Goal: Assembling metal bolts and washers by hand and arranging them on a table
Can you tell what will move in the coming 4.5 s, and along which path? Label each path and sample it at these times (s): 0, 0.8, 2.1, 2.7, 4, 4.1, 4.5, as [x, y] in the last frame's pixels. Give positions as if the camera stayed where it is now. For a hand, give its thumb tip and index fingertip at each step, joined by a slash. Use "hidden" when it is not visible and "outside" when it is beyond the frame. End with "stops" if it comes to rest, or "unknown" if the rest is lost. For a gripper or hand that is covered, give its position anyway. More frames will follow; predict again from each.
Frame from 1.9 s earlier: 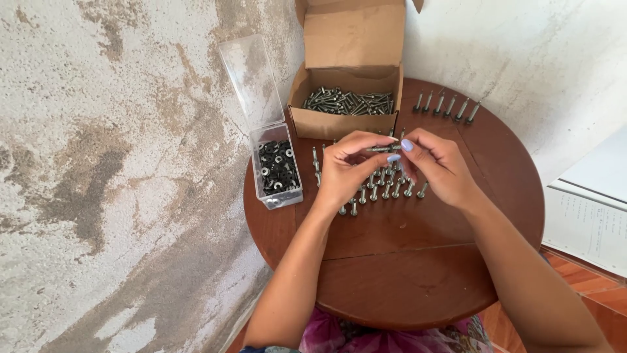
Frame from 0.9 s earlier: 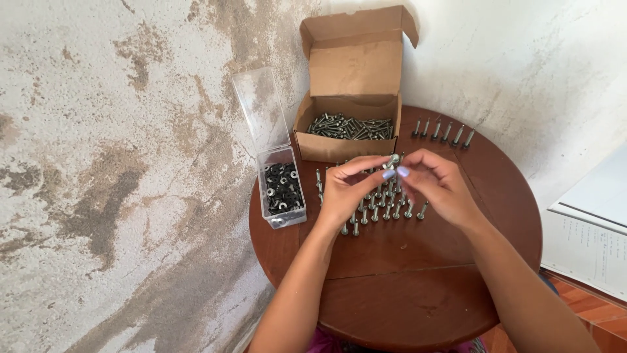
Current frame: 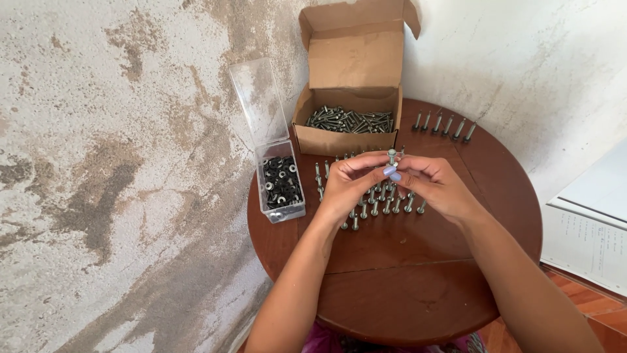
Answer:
right hand: [392, 176]/[388, 178] [392, 177]/[382, 179] [392, 175]/[383, 177] [383, 189]/[395, 179] [395, 177]/[384, 172] [394, 180]/[383, 176] [393, 182]/[385, 174]

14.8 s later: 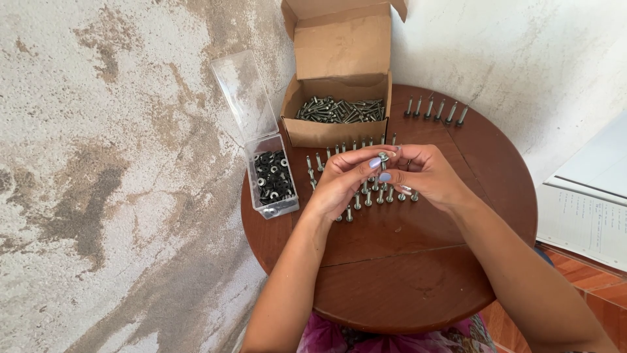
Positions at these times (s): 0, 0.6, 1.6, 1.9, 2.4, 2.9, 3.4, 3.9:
silver bolt with washer: [384, 164] [385, 164] [453, 108] [426, 109] [409, 113] stops
left hand: [378, 162]/[388, 150] [379, 162]/[389, 151] [382, 154]/[380, 150] [383, 152]/[381, 148] [389, 156]/[387, 153] [389, 158]/[388, 154] [380, 167]/[374, 171] [358, 205]/[350, 203]
right hand: [380, 175]/[384, 171] [379, 177]/[378, 170] [452, 105]/[458, 107] [420, 116]/[425, 107] [414, 116]/[412, 107] [412, 114]/[411, 105] [430, 106]/[433, 97] [452, 190]/[452, 184]

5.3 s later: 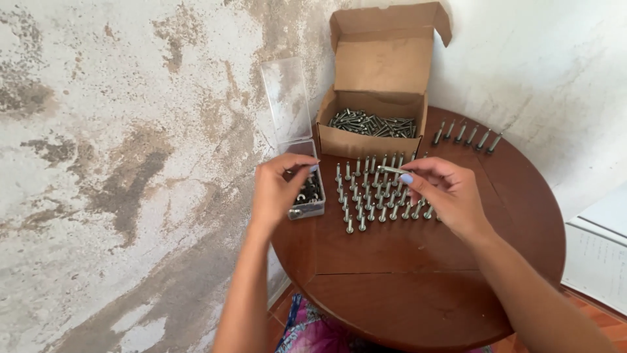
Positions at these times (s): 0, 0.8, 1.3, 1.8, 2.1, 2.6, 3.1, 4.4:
silver bolt: [394, 171] [391, 176] [389, 176] [409, 159] [409, 156] [405, 160] [409, 159] [413, 165]
black rubber-backed washer: hidden hidden [313, 181] [379, 149] [381, 153] [388, 158] [393, 158] [400, 163]
left hand: [310, 171]/[317, 162] [307, 195]/[312, 185] [309, 185]/[315, 178] [377, 154]/[375, 144] [382, 158]/[378, 150] [387, 165]/[383, 154] [393, 163]/[387, 154] [399, 168]/[394, 159]
right hand: [407, 177]/[406, 167] [406, 183]/[405, 175] [405, 182]/[404, 171] [427, 167]/[427, 158] [429, 163]/[428, 155] [424, 166]/[423, 158] [425, 164]/[426, 154] [425, 164]/[422, 163]

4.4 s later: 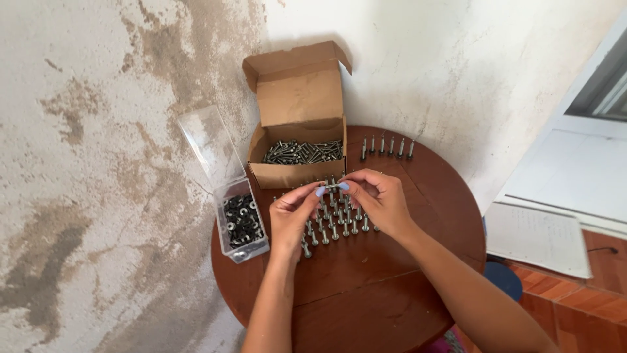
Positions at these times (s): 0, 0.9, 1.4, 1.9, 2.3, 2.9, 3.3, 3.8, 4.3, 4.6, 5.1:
silver bolt: [334, 186] [335, 181] [330, 185] [333, 183] [331, 183] [343, 176] [341, 179] [333, 183] stops
black rubber-backed washer: [323, 186] [321, 182] [318, 182] [321, 183] [319, 182] [333, 173] [331, 176] [320, 179] stops
left hand: [322, 192]/[319, 184] [328, 196]/[321, 182] [317, 188]/[315, 180] [322, 191]/[317, 176] [320, 189]/[313, 177] [337, 180]/[330, 168] [328, 183]/[327, 171] [327, 185]/[320, 169] stops
right hand: [343, 183]/[342, 182] [346, 187]/[345, 176] [342, 188]/[341, 181] [343, 185]/[341, 178] [340, 187]/[339, 178] [351, 179]/[350, 170] [349, 178]/[346, 178] [343, 192]/[342, 182] [348, 181]/[340, 190] [347, 179]/[338, 193] [346, 188]/[343, 177]

